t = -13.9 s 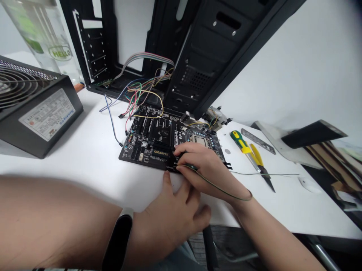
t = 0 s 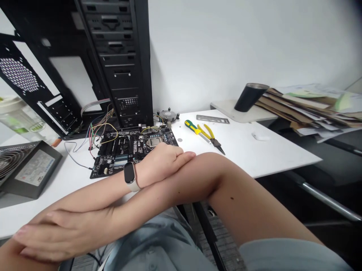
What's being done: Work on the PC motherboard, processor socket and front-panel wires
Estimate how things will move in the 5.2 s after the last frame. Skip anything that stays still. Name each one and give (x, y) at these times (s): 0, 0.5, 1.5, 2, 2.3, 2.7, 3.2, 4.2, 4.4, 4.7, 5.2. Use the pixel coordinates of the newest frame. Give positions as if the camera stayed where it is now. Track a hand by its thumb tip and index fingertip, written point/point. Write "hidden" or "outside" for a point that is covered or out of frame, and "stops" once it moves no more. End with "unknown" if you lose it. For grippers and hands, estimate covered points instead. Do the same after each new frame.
silver coin cell battery: (180, 140) (180, 140) (168, 136) (162, 134) (157, 139) (152, 143) (142, 150) (125, 146) stops
left hand: (194, 153)/(175, 167) (177, 146)/(164, 156) (134, 149)/(136, 139) (137, 150)/(139, 143) (138, 149)/(139, 143) (137, 146)/(139, 141) (141, 152)/(145, 148) (126, 149)/(125, 146) (127, 149)/(126, 146) (127, 150)/(126, 146) (127, 147)/(127, 148)
right hand: (99, 185)/(99, 176) (79, 240)/(77, 237) (180, 139)/(183, 139) (161, 137)/(164, 133) (156, 143)/(157, 137) (153, 145)/(150, 142) (143, 152)/(145, 146) (150, 166)/(141, 166) (150, 166)/(142, 166) (150, 166)/(145, 168) (150, 166)/(146, 169)

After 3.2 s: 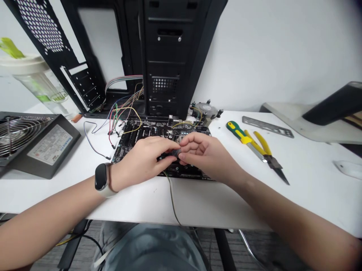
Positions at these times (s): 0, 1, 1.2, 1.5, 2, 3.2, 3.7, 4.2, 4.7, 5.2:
silver coin cell battery: (176, 153) (149, 138) (149, 138) (150, 138) (151, 139) hidden hidden hidden hidden hidden
left hand: (173, 155)/(179, 151) (149, 142)/(148, 138) (150, 142)/(148, 138) (150, 144)/(149, 138) (150, 140)/(149, 140) (144, 137)/(145, 142) (144, 137)/(144, 141) stops
right hand: (177, 157)/(180, 148) (180, 174)/(168, 170) (180, 175)/(168, 171) (181, 175)/(171, 173) (180, 175)/(172, 175) (150, 149)/(149, 142) (149, 149)/(149, 142) (150, 149)/(149, 142) (149, 149)/(149, 142) (148, 149)/(150, 146)

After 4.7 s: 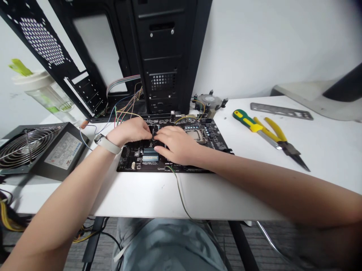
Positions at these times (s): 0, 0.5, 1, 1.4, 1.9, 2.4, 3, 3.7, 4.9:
left hand: (149, 137)/(146, 141) (149, 137)/(147, 141) (147, 137)/(149, 140) (152, 140)/(153, 136) (153, 139)/(154, 138) (153, 140)/(153, 140) (153, 140)/(152, 141) (153, 140)/(153, 139) (168, 154)/(174, 152)
right hand: (154, 147)/(153, 140) (153, 147)/(155, 144) (151, 150)/(155, 143) (154, 148)/(152, 134) (154, 147)/(153, 137) (154, 148)/(152, 137) (155, 147)/(153, 138) (164, 123)/(158, 123) (219, 130)/(233, 144)

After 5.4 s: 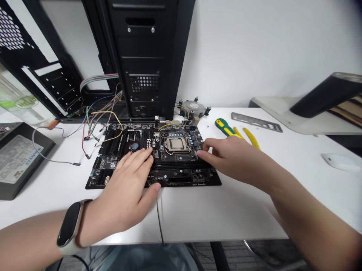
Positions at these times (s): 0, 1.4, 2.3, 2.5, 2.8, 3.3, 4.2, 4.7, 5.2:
blue-purple front-panel wire: (33, 133) (33, 133) (33, 133) (33, 133) (33, 133) (33, 133) (46, 142) (42, 137) (52, 131)
left hand: (155, 178)/(154, 158) (148, 163)/(155, 156) (146, 160)/(156, 151) (149, 160)/(156, 152) (150, 159)/(156, 152) (150, 160)/(156, 152) (53, 143)/(49, 153) (49, 168)/(46, 171) (77, 164)/(81, 168)
right hand: (197, 151)/(207, 158) (199, 151)/(205, 156) (197, 152)/(197, 156) (196, 152)/(196, 156) (196, 151)/(197, 153) (196, 151)/(197, 154) (186, 163)/(181, 153) (179, 171)/(172, 164) (181, 175)/(172, 168)

